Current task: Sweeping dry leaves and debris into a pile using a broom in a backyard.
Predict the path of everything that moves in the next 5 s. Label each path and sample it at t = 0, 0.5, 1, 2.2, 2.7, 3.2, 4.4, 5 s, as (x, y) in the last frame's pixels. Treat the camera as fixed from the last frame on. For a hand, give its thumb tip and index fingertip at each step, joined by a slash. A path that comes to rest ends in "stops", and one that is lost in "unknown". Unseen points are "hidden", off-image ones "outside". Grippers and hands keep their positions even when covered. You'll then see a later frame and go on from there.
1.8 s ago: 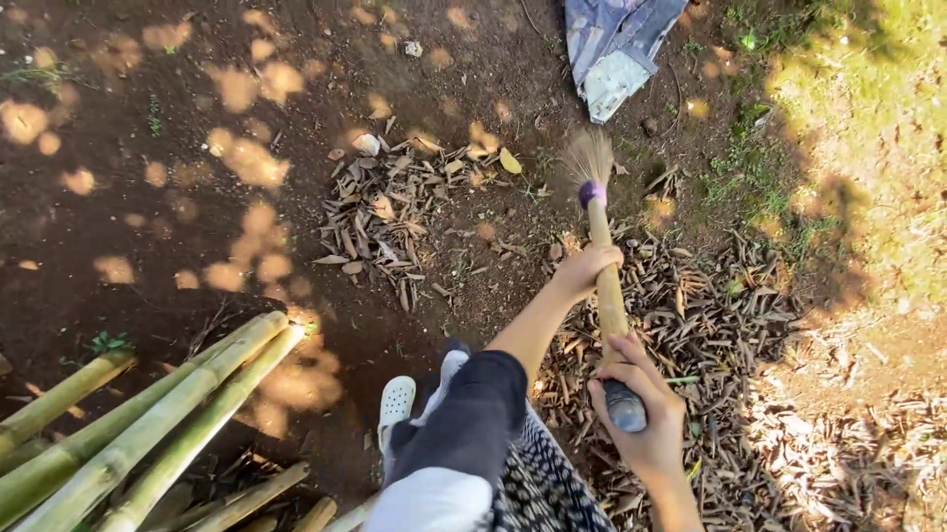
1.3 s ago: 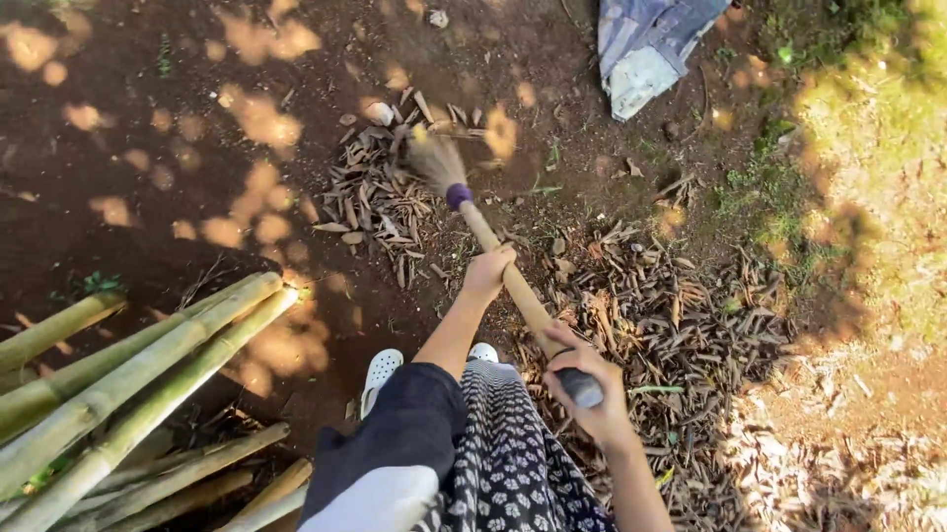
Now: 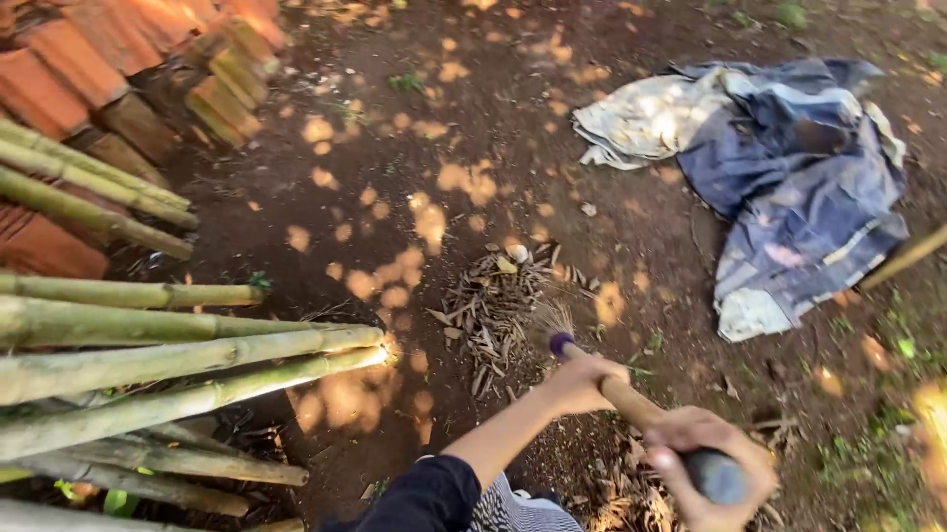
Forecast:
wooden-handled broom with purple band: (610, 384) (555, 348) (545, 278) (566, 236) (453, 249) (610, 255) (562, 147) (563, 187)
pile of dry leaves: (500, 303) (448, 257) (422, 227) (507, 170) (523, 193) (550, 202) (635, 194) (635, 194)
left hand: (616, 395)/(612, 396) (564, 354)/(563, 356) (566, 282)/(562, 290) (565, 213)/(554, 222) (473, 256)/(471, 260) (609, 275)/(619, 266) (569, 148)/(579, 144) (587, 198)/(591, 204)
right hand: (651, 440)/(667, 440) (615, 300)/(621, 305) (650, 304)/(660, 311) (728, 344)/(751, 311) (471, 262)/(467, 265) (612, 308)/(601, 310) (545, 140)/(548, 157) (546, 217)/(543, 221)

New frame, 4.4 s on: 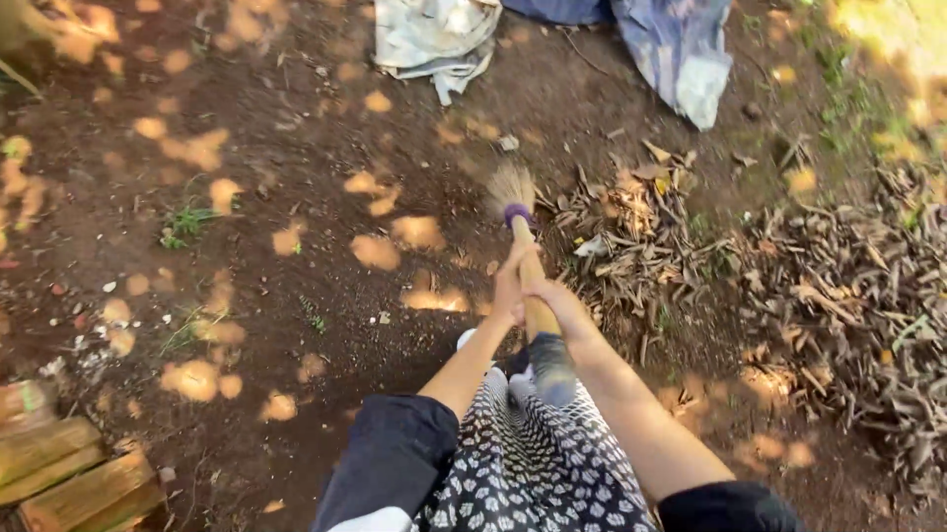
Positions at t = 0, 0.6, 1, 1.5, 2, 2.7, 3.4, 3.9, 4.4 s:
wooden-handled broom with purple band: (530, 269) (554, 287) (682, 349) (642, 354) (467, 359) (724, 417) (503, 398) (737, 430) (519, 307)
pile of dry leaves: (636, 236) (636, 236) (664, 267) (698, 293) (698, 302) (750, 324) (693, 296) (798, 354) (796, 326)
left hand: (540, 264)/(540, 247) (610, 296)/(603, 283) (659, 353)/(652, 337) (629, 373)/(611, 365) (496, 391)/(469, 366) (709, 473)/(703, 428) (536, 429)/(511, 406) (737, 476)/(728, 434) (549, 341)/(527, 320)
right hand: (517, 291)/(521, 285) (570, 331)/(568, 332) (690, 405)/(682, 397) (601, 418)/(622, 391) (479, 441)/(493, 394) (647, 484)/(696, 470) (523, 497)/(527, 449) (669, 505)/(722, 483) (527, 387)/(544, 345)

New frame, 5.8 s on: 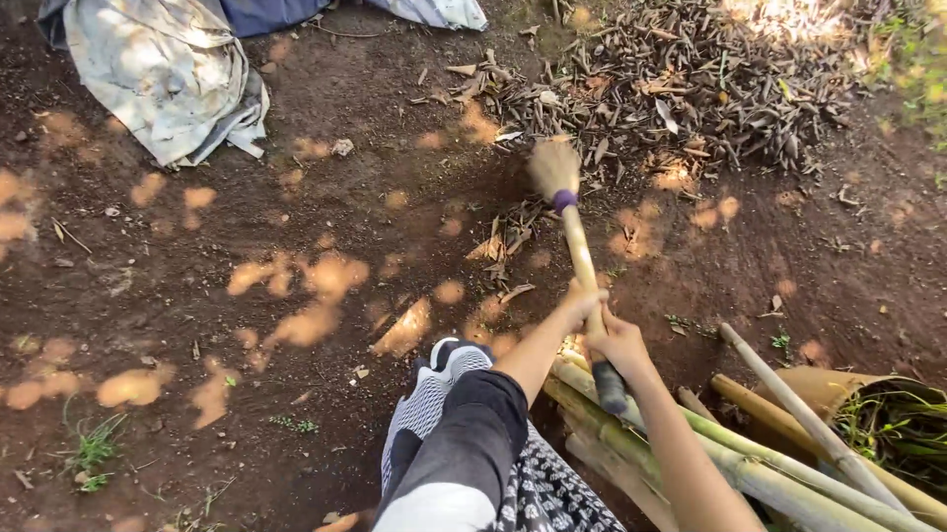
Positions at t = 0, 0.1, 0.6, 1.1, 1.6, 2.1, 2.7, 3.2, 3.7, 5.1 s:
wooden-handled broom with purple band: (583, 269) (594, 259) (547, 266) (567, 301) (574, 346) (600, 373) (653, 396) (597, 514) (640, 366) (678, 358)
pile of dry leaves: (607, 103) (606, 122) (867, 260) (867, 260) (867, 260) (867, 260) (867, 260) (867, 260) outside (917, 258)
left hand: (614, 302)/(597, 286) (622, 293)/(602, 270) (563, 251)/(544, 238) (568, 311)/(566, 276) (577, 361)/(572, 359) (604, 385)/(599, 376) (618, 412)/(639, 414) (536, 529)/(546, 526) (595, 375)/(604, 382) (615, 359)/(624, 370)
right hand: (580, 347)/(594, 311) (583, 340)/(603, 298) (670, 338)/(590, 290) (593, 286)/(601, 293) (607, 326)/(607, 334) (681, 371)/(673, 378) (694, 403)/(695, 414) (592, 457)/(587, 473) (636, 336)/(629, 346) (700, 327)/(682, 336)

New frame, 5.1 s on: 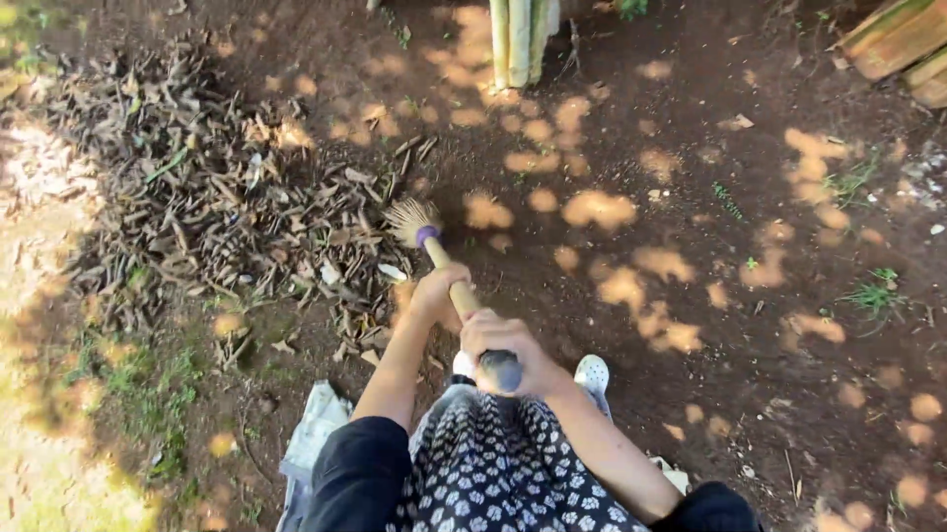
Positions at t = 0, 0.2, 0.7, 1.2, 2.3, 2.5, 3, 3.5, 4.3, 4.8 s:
wooden-handled broom with purple band: (456, 288) (478, 278) (506, 248) (457, 254) (448, 219) (487, 179) (507, 173) (378, 171) (405, 173) (409, 132)
pile of dry leaves: (215, 199) (207, 187) (177, 211) (223, 184) (142, 99) (99, 40) (99, 40) (72, 66) (122, 124) (122, 124)
left hand: (473, 303)/(475, 286) (495, 283)/(493, 278) (521, 240)/(517, 245) (471, 260)/(473, 254) (467, 234)/(470, 232) (497, 196)/(505, 192) (520, 195)/(523, 185) (409, 194)/(409, 176) (433, 194)/(435, 185) (446, 155)/(444, 143)
right hand: (464, 375)/(478, 373) (564, 357)/(570, 360) (500, 330)/(510, 324) (521, 314)/(527, 302) (512, 275)/(513, 265) (557, 241)/(561, 235) (503, 219)/(511, 211) (445, 191)/(452, 189) (405, 236)/(408, 234) (436, 191)/(450, 186)

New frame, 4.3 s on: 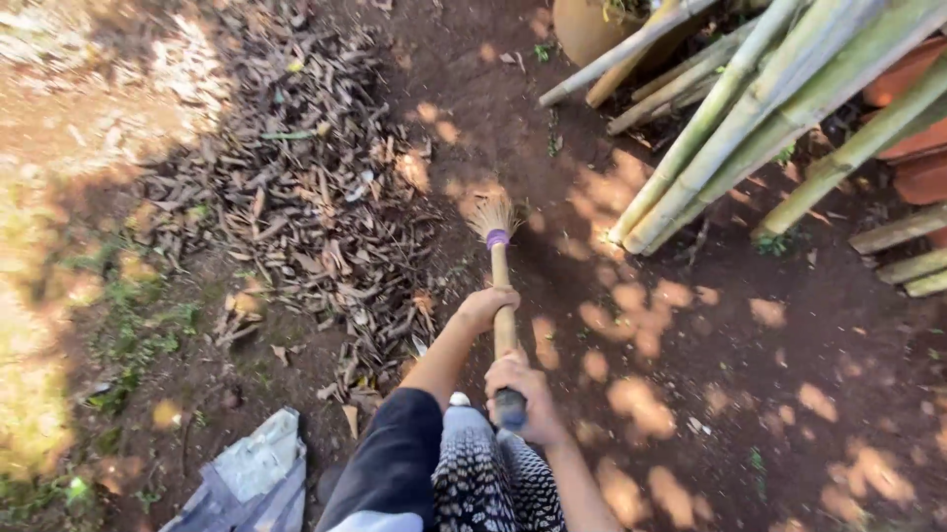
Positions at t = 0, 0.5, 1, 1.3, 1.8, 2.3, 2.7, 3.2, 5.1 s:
wooden-handled broom with purple band: (503, 303) (544, 295) (486, 363) (437, 314) (453, 353) (384, 515) (351, 376) (341, 488) (420, 520)
pile of dry leaves: (303, 185) (303, 185) (303, 185) (268, 244) (157, 372) (180, 394) (172, 393) (177, 418) (177, 418)
left hand: (508, 317)/(515, 311) (550, 305)/(555, 296) (499, 369)/(507, 356) (453, 307)/(460, 294) (477, 332)/(466, 319) (418, 458)/(387, 454) (384, 311)/(371, 306) (351, 463)/(345, 462) (410, 444)/(416, 439)
right hand: (487, 396)/(492, 396) (578, 433)/(594, 432) (470, 475)/(480, 476) (445, 410)/(455, 409) (677, 427)/(656, 382) (398, 521)/(410, 513) (404, 485)/(417, 476) (438, 386)/(412, 358) outside

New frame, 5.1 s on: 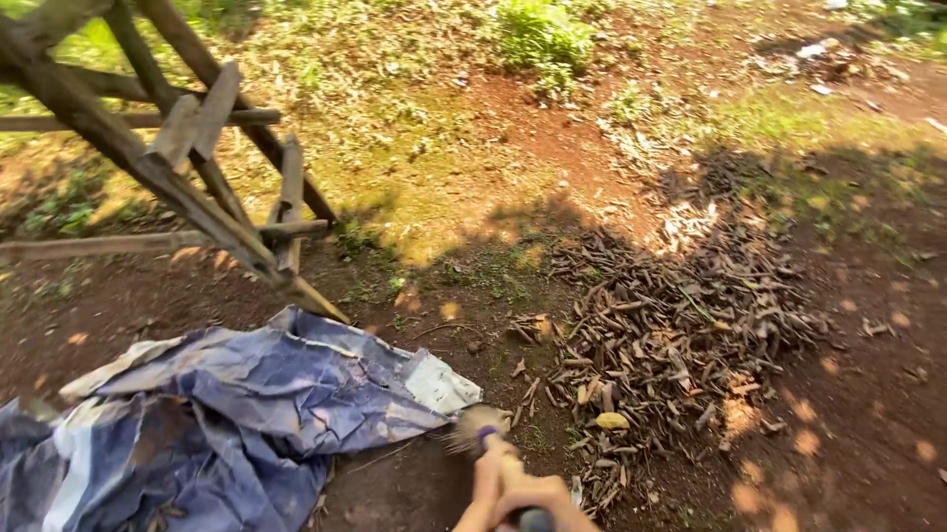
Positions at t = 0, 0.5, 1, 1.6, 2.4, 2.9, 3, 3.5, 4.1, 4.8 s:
wooden-handled broom with purple band: (503, 465) (648, 396) (511, 412) (593, 350) (615, 368) (626, 382) (627, 400) (588, 380) (650, 341) (626, 322)
pile of dry leaves: (673, 332) (660, 304) (623, 280) (587, 248) (596, 256) (580, 233) (580, 233) (580, 233) (588, 192) (605, 211)
left hand: (515, 449)/(517, 454) (654, 403)/(663, 407) (523, 425)/(532, 423) (605, 367)/(617, 361) (630, 377)/(639, 380) (647, 424)/(642, 411) (637, 438)/(635, 428) (606, 382)/(614, 377) (667, 394)/(678, 379) (639, 344)/(644, 340)
right hand: (516, 513)/(514, 512) (637, 429)/(651, 407) (518, 386)/(521, 392) (577, 341)/(584, 349) (587, 372)/(593, 382) (639, 346)/(644, 353) (643, 340)/(648, 341) (565, 347)/(568, 348) (656, 318)/(667, 317) (601, 336)/(604, 347)

